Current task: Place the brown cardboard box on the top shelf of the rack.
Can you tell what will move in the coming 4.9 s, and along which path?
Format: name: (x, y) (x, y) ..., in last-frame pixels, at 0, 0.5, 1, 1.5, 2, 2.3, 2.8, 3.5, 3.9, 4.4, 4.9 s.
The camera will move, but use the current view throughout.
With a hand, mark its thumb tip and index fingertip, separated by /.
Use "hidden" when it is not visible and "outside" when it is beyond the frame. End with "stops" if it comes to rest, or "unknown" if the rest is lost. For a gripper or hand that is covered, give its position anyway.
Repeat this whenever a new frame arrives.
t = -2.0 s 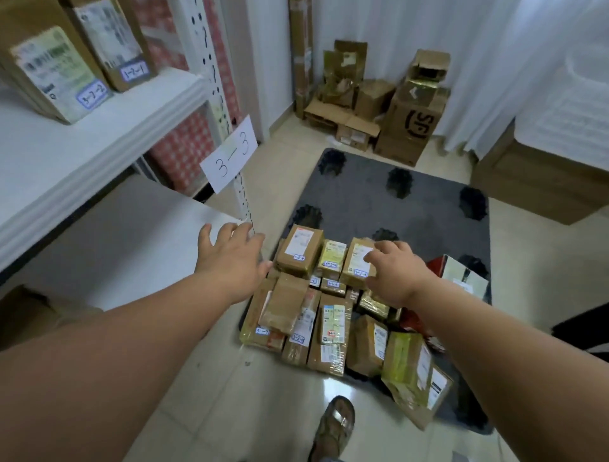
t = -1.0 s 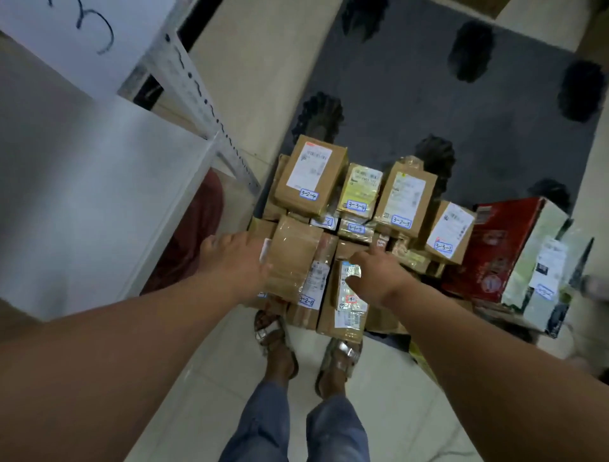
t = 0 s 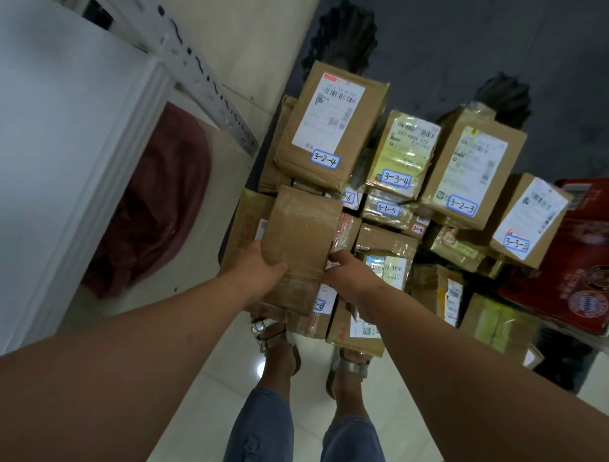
flat brown cardboard box labeled 3-1-10: (299, 248) (301, 232) hidden hidden hidden hidden hidden hidden hidden hidden hidden
left hand: (288, 261)/(269, 242) (346, 287)/(245, 223) unknown
right hand: (321, 275)/(323, 257) (357, 291)/(337, 244) unknown

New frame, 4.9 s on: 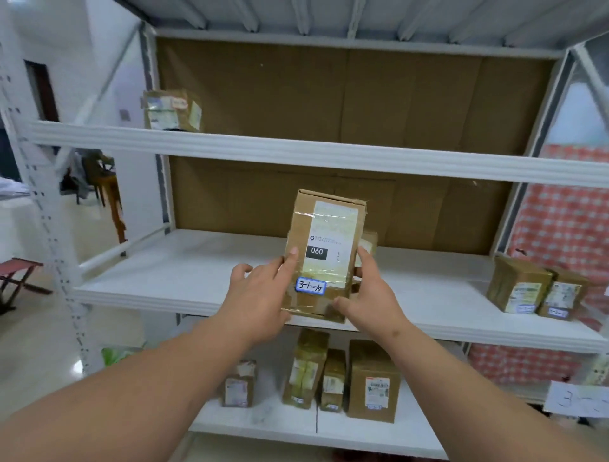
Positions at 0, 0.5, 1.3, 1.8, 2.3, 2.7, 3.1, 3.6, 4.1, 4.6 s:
flat brown cardboard box labeled 3-1-10: (324, 255) (224, 206) (153, 105) (91, 65) (67, 54) (87, 70) (110, 76) (124, 79) (149, 83) (146, 82)
small worn taped box with red-edged sticker: (173, 111) (173, 111) (173, 111) (173, 111) (173, 111) (173, 111) (173, 111) (186, 115) (207, 116) (197, 114)
left hand: (293, 304)/(292, 239) (198, 255)/(186, 189) (139, 163)/(108, 91) (86, 124)/(36, 46) (63, 111)/(15, 38) (80, 118)/(47, 59) (97, 118)/(68, 61) (113, 118)/(86, 66) (130, 118)/(111, 72) (128, 113)/(106, 71)
right hand: (333, 301)/(347, 243) (232, 254)/(255, 194) (172, 152)/(182, 91) (109, 114)/(116, 72) (92, 106)/(92, 58) (115, 115)/(105, 86) (138, 103)/(133, 71) (183, 117)/(178, 90) (209, 114)/(205, 94) (191, 108)/(195, 85)

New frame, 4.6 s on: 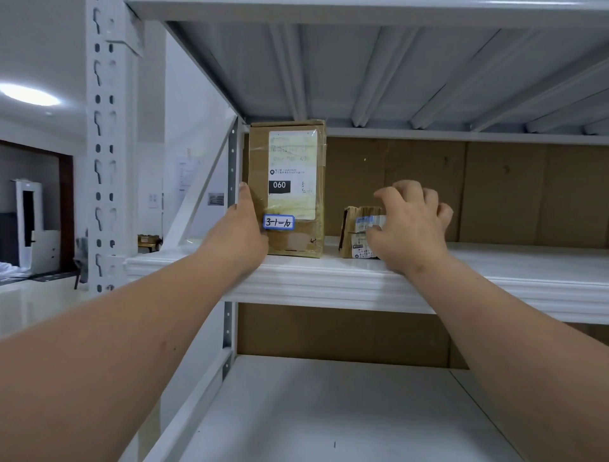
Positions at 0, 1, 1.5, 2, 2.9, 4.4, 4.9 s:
flat brown cardboard box labeled 3-1-10: (286, 189) (250, 186) (237, 185) (239, 192) stops
small worn taped box with red-edged sticker: (373, 232) (371, 232) (371, 232) (371, 232) (380, 232) (355, 231) (353, 231)
left hand: (262, 232)/(242, 177) (227, 228)/(224, 194) (221, 232)/(209, 201) (223, 232)/(208, 197) (337, 235)/(324, 199) (344, 246)/(330, 231) (371, 269)/(349, 236)
right hand: (372, 226)/(374, 193) (272, 239)/(270, 222) (255, 243)/(260, 244) (255, 245)/(260, 237) (399, 240)/(408, 215) (395, 252)/(393, 234) (412, 263)/(414, 244)

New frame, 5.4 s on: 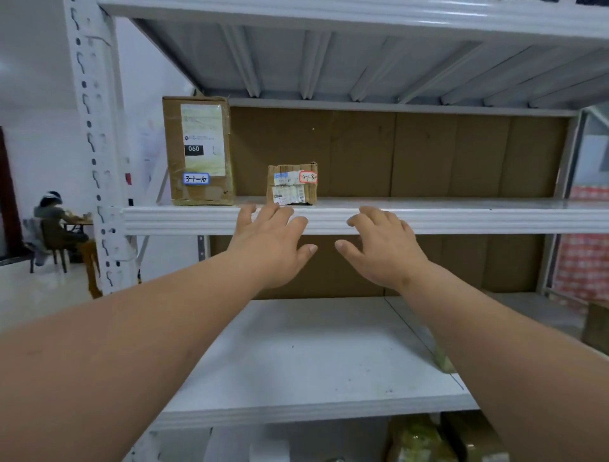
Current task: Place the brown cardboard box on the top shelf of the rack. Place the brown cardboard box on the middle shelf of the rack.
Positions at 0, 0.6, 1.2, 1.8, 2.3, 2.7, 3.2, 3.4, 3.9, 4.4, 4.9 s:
left hand: (317, 239)/(306, 215) (495, 340)/(471, 304) outside outside outside outside outside outside outside outside outside
right hand: (338, 239)/(348, 219) (525, 356)/(526, 323) outside outside outside outside outside outside outside outside outside

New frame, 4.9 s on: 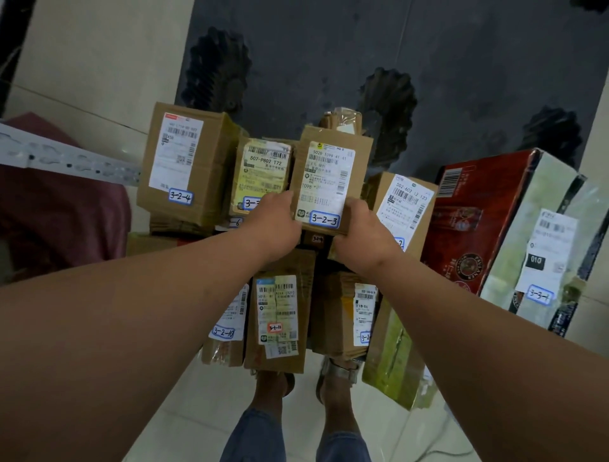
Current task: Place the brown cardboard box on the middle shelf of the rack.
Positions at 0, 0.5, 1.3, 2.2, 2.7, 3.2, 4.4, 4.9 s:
brown cardboard box labeled 3-2-3: (329, 182) (333, 192) (368, 142) hidden hidden hidden hidden hidden
left hand: (298, 221)/(297, 195) (303, 214)/(300, 190) (286, 238)/(304, 165) unknown
right hand: (340, 239)/(342, 203) (359, 234)/(367, 191) (453, 251)/(475, 118) unknown

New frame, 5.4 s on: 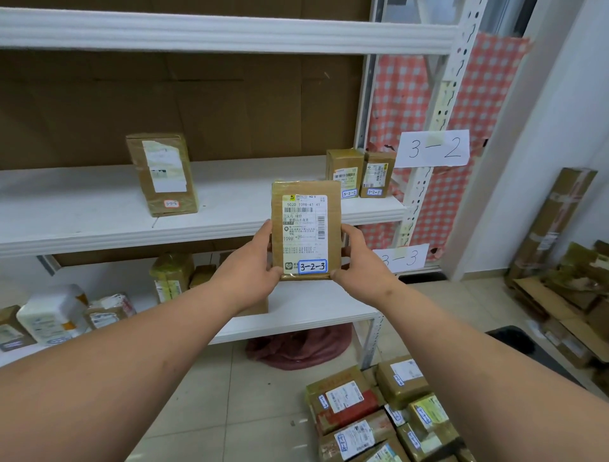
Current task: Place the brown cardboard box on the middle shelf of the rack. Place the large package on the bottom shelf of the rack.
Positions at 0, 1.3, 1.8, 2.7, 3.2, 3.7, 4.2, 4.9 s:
brown cardboard box labeled 3-2-3: (306, 230) (298, 177) (303, 173) (305, 173) (305, 173) (305, 173) (305, 173) hidden
left hand: (281, 267)/(283, 216) (283, 205)/(276, 167) (289, 199)/(286, 173) (291, 199)/(280, 169) (297, 210)/(286, 181) (305, 252)/(302, 220) (356, 339)/(360, 304) outside/(484, 444)
right hand: (332, 270)/(336, 226) (313, 206)/(316, 179) (319, 204)/(322, 182) (323, 203)/(325, 189) (325, 217)/(334, 201) (337, 259)/(354, 243) (409, 372)/(430, 353) outside

